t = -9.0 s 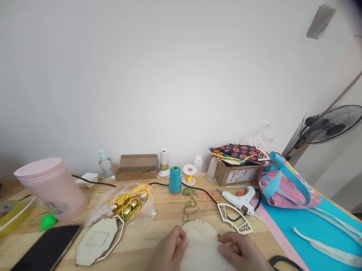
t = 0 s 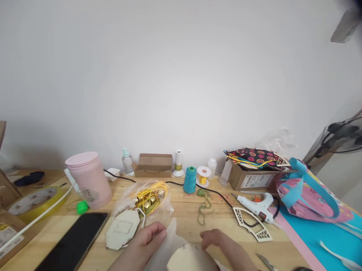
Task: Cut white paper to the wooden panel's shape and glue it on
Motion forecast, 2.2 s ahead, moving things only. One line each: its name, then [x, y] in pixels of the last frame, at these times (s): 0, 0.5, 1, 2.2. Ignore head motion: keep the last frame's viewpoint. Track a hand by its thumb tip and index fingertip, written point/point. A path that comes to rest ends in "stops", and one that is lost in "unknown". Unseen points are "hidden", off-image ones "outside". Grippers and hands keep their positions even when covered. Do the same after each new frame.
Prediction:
white translucent paper sheet: [166, 252] [165, 254] [181, 249] [171, 240]
solid fan-shaped wooden panel: hidden [182, 255] [204, 249] [189, 225]
left hand: [168, 228]/[165, 241] [168, 231]/[165, 236] [177, 224]/[178, 228] [172, 213]/[176, 205]

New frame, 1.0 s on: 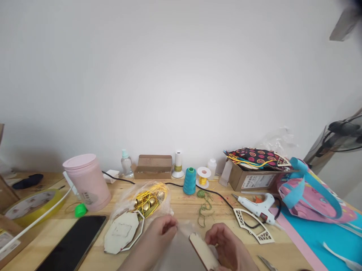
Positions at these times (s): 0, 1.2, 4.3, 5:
white translucent paper sheet: [180, 252] [170, 244] [195, 233] [193, 240]
solid fan-shaped wooden panel: [204, 252] [188, 228] [195, 233] [192, 240]
left hand: [176, 227]/[178, 231] [171, 215]/[175, 207] [190, 233]/[194, 225] [190, 218]/[193, 235]
right hand: [217, 269]/[210, 243] [200, 245]/[199, 225] [205, 219]/[204, 230] [202, 221]/[202, 231]

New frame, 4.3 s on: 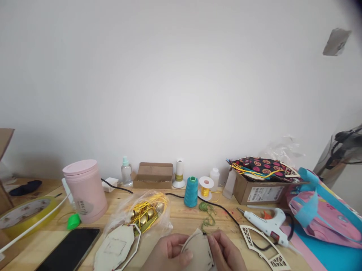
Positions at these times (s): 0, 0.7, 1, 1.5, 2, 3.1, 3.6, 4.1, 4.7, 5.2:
white translucent paper sheet: [197, 253] [194, 262] [195, 261] [197, 266] [194, 266] [199, 259] [197, 261] [203, 265] [209, 255] [218, 258]
solid fan-shaped wooden panel: [197, 253] [193, 263] [194, 261] [193, 263] [193, 265] [187, 256] [185, 257] [194, 256] [201, 248] [212, 257]
left hand: [192, 253]/[195, 243] [192, 234]/[195, 255] [191, 234]/[197, 255] [196, 247]/[200, 240] [193, 242]/[196, 258] [195, 251]/[200, 245] [193, 251]/[197, 243] [202, 253]/[208, 243] [211, 247]/[215, 241] [218, 265]/[224, 254]
right hand: [209, 236]/[208, 250] [204, 239]/[205, 251] [207, 236]/[209, 249] [209, 233]/[209, 246] [200, 244]/[205, 255] unknown

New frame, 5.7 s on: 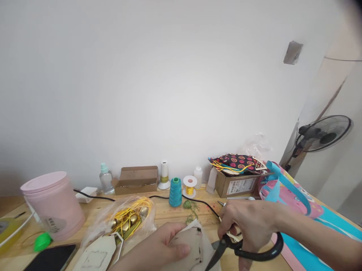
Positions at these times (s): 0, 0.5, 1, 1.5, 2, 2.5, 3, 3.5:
white translucent paper sheet: [193, 251] [191, 253] [187, 253] [186, 254] [184, 255] [183, 256] stops
solid fan-shaped wooden panel: [188, 249] [186, 249] [182, 248] [182, 249] stops
black scissors: [228, 243] [225, 241] [224, 238] [223, 245] [217, 245] [213, 249] [213, 247] [210, 251]
left hand: [193, 250]/[197, 244] [190, 246]/[196, 238] [191, 245]/[197, 238] [188, 246]/[195, 235] [186, 245]/[192, 233] [186, 246]/[196, 230] [186, 249]/[194, 236] [187, 246]/[195, 235]
right hand: outside/[225, 248] outside/[226, 246] [238, 270]/[228, 246] outside/[223, 248] outside/[214, 247] outside/[212, 253] outside/[214, 254] outside/[209, 252]

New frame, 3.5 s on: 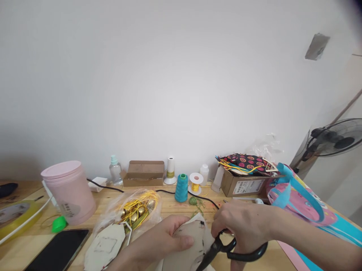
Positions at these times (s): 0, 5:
white translucent paper sheet: [191, 250] [182, 246]
solid fan-shaped wooden panel: [189, 244] [181, 242]
left hand: [197, 241]/[204, 230] [191, 233]/[197, 228]

